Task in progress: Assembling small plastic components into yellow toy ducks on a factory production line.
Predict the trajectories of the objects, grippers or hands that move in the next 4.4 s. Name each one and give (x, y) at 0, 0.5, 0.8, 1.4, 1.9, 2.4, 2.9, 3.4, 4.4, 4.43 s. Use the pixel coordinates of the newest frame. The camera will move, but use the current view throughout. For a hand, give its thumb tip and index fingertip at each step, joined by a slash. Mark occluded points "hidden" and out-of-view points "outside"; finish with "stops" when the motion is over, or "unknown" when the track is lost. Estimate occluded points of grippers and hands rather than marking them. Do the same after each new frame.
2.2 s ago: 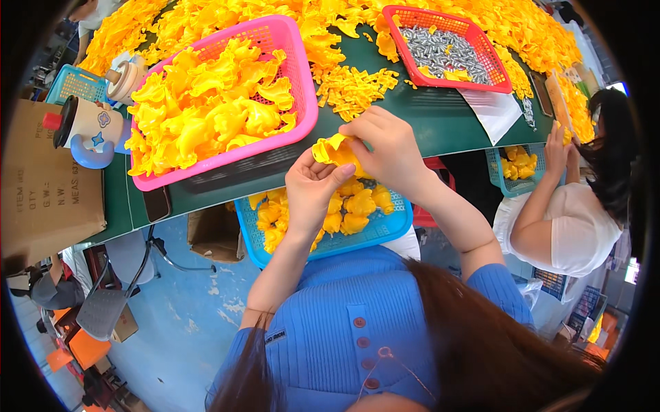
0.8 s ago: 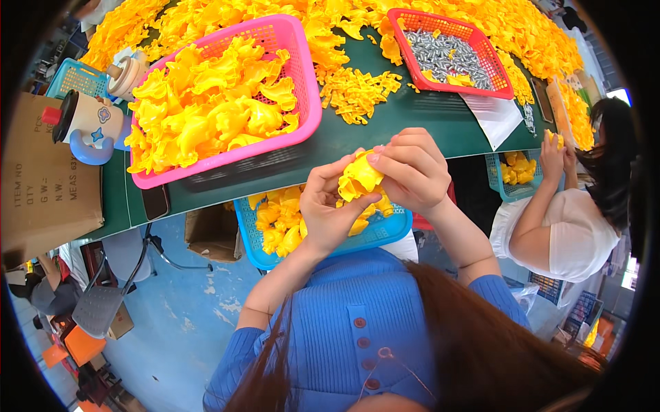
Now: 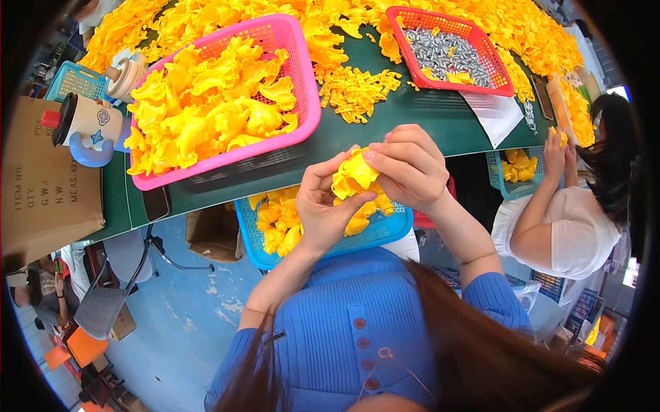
yellow duck shell half with metal pin: (354, 174) (351, 173) (349, 166) (342, 157) (346, 154) (396, 140) (374, 157) (357, 158) stops
left hand: (373, 196)/(345, 157) (368, 193)/(342, 154) (363, 185)/(341, 150) (347, 174)/(342, 148) (364, 171)/(344, 139) (390, 185)/(381, 150) (362, 172)/(364, 137) (336, 172)/(345, 145) (345, 176)/(346, 146) (345, 177)/(347, 147)
right hand: (374, 162)/(371, 155) (370, 158)/(367, 150) (368, 155)/(366, 144) (353, 144)/(359, 138) (369, 148)/(358, 127) (392, 161)/(392, 119) (389, 183)/(372, 152) (373, 184)/(359, 175) (372, 190)/(369, 171) (372, 192)/(369, 173)

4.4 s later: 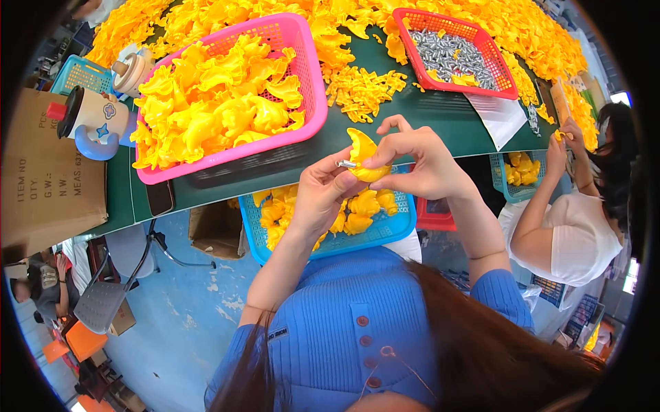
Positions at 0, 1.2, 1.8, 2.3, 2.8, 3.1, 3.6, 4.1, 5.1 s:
yellow duck shell half with metal pin: (366, 157) (292, 173) (339, 161) (344, 152) (340, 153) (352, 155) (351, 157) (353, 157) (357, 159)
yellow duck shell cover half: (286, 91) hidden (411, 128) (404, 142) (404, 135) (395, 137) (361, 149) (362, 149) (366, 152)
left hand: (350, 175)/(352, 146) (289, 201)/(286, 151) (339, 182)/(333, 144) (343, 171)/(336, 138) (339, 171)/(333, 138) (358, 178)/(344, 137) (363, 180)/(342, 138) (363, 178)/(343, 138) (368, 180)/(348, 139)
right hand: (377, 190)/(374, 172) (288, 76)/(288, 72) (423, 134)/(416, 121) (416, 150)/(387, 127) (408, 156)/(409, 124) (394, 167)/(400, 120) (367, 178)/(366, 133) stops

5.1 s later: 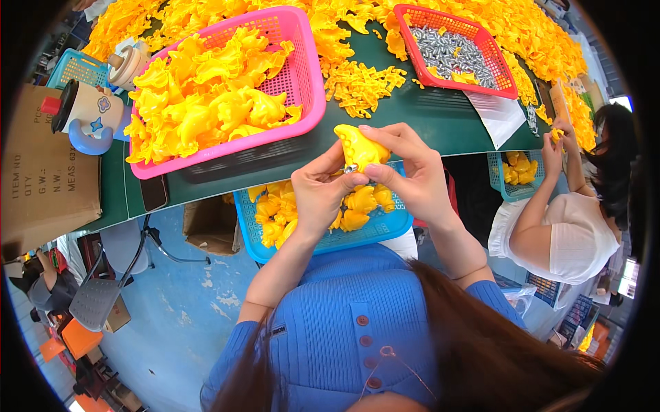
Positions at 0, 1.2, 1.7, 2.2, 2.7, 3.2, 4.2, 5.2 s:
yellow duck shell half with metal pin: (356, 153) (359, 149) (369, 147) (367, 169) (366, 173) (359, 171) hidden hidden
yellow duck shell cover half: (365, 146) (369, 142) (377, 140) (369, 154) (368, 160) (361, 154) hidden hidden
yellow hollow duck shell half: (358, 22) (358, 22) (358, 22) (358, 22) (358, 22) (358, 22) hidden (327, 121)
left hand: (366, 175)/(346, 134) (366, 174)/(350, 132) (377, 172)/(364, 133) (357, 175)/(351, 143) (360, 184)/(351, 153) (344, 189)/(345, 144) (363, 221)/(366, 187) (306, 154)/(332, 134)
right hand: (369, 172)/(366, 131) (375, 166)/(366, 126) (374, 167)/(383, 122) (364, 189)/(375, 136) (367, 194)/(373, 147) (360, 199)/(372, 137) (362, 36)/(359, 33) (352, 143)/(349, 133)

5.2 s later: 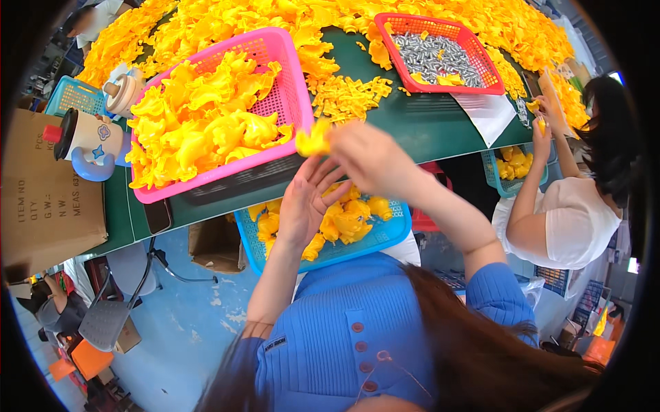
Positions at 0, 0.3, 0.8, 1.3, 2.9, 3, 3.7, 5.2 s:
yellow hollow duck shell half: (315, 139) (331, 173) (329, 173) (328, 166) (319, 170) (319, 171) (317, 171) (326, 154)
small yellow plastic clip: hidden hidden (357, 117) (353, 143) (350, 138) (349, 140) (327, 152) hidden
left hand: (298, 172)/(323, 150) (319, 182)/(331, 159) (313, 186)/(327, 152) (330, 199)/(321, 142) (342, 212)/(303, 142) (343, 212)/(302, 142) (342, 206)/(303, 143) (322, 186)/(316, 137)
right hand: (342, 157)/(338, 148) (352, 189)/(350, 183) (358, 117)/(364, 111) (365, 152)/(361, 141) (353, 150)/(347, 119) (352, 153)/(345, 125) (342, 161)/(335, 149) (350, 179)/(344, 140)

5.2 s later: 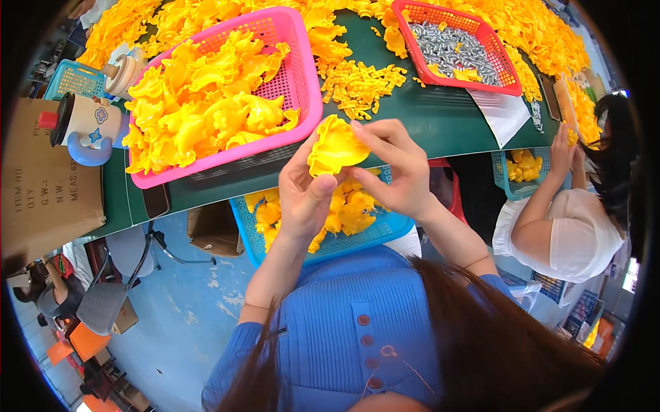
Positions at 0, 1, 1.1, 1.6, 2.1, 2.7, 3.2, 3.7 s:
yellow hollow duck shell half: (336, 147) (367, 163) (365, 162) (354, 146) (361, 147) (389, 172) stops
silver metal pin: hidden hidden hidden hidden hidden (396, 115) (393, 131) hidden
left hand: (330, 180)/(325, 125) (362, 187)/(357, 136) (363, 186)/(356, 137) (344, 162)/(340, 124) (339, 164)/(347, 120) (345, 178)/(387, 141) (345, 175)/(382, 139) (350, 179)/(375, 139)
right hand: (358, 172)/(356, 130) (382, 153)/(377, 141) (380, 151)/(374, 140) (429, 55)/(435, 52) (449, 41)/(443, 38) (406, 112)/(398, 104) (392, 119)/(398, 122) (379, 126)/(391, 128)

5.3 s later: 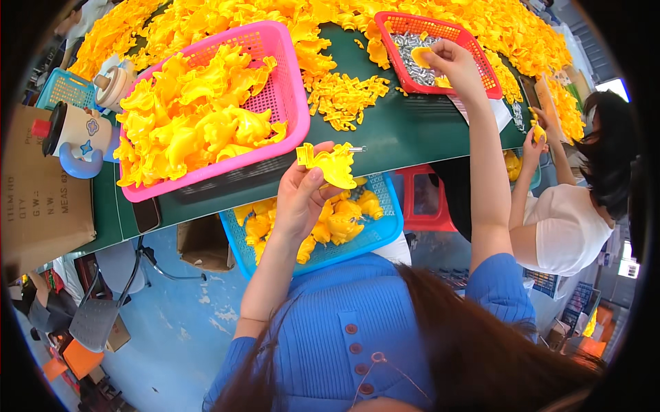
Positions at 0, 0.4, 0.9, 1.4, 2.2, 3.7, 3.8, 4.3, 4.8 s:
curved yellow plastic piece: (421, 57) (361, 118) (349, 114) (335, 127) (331, 144) hidden hidden hidden hidden
left hand: (318, 168)/(325, 145) (323, 166)/(333, 142) (327, 165)/(333, 141) (320, 163)/(325, 141) (325, 162)/(323, 141) (321, 163)/(317, 138) (320, 160)/(319, 134) (329, 164)/(329, 141) (337, 170)/(328, 142)
right hand: (426, 56)/(425, 53) (364, 115)/(360, 108) (350, 115)/(345, 105) (341, 124)/(337, 111) (339, 139)/(332, 133) (335, 151)/(326, 141) (344, 144)/(330, 127) (353, 139)/(342, 131) (353, 145)/(344, 136)

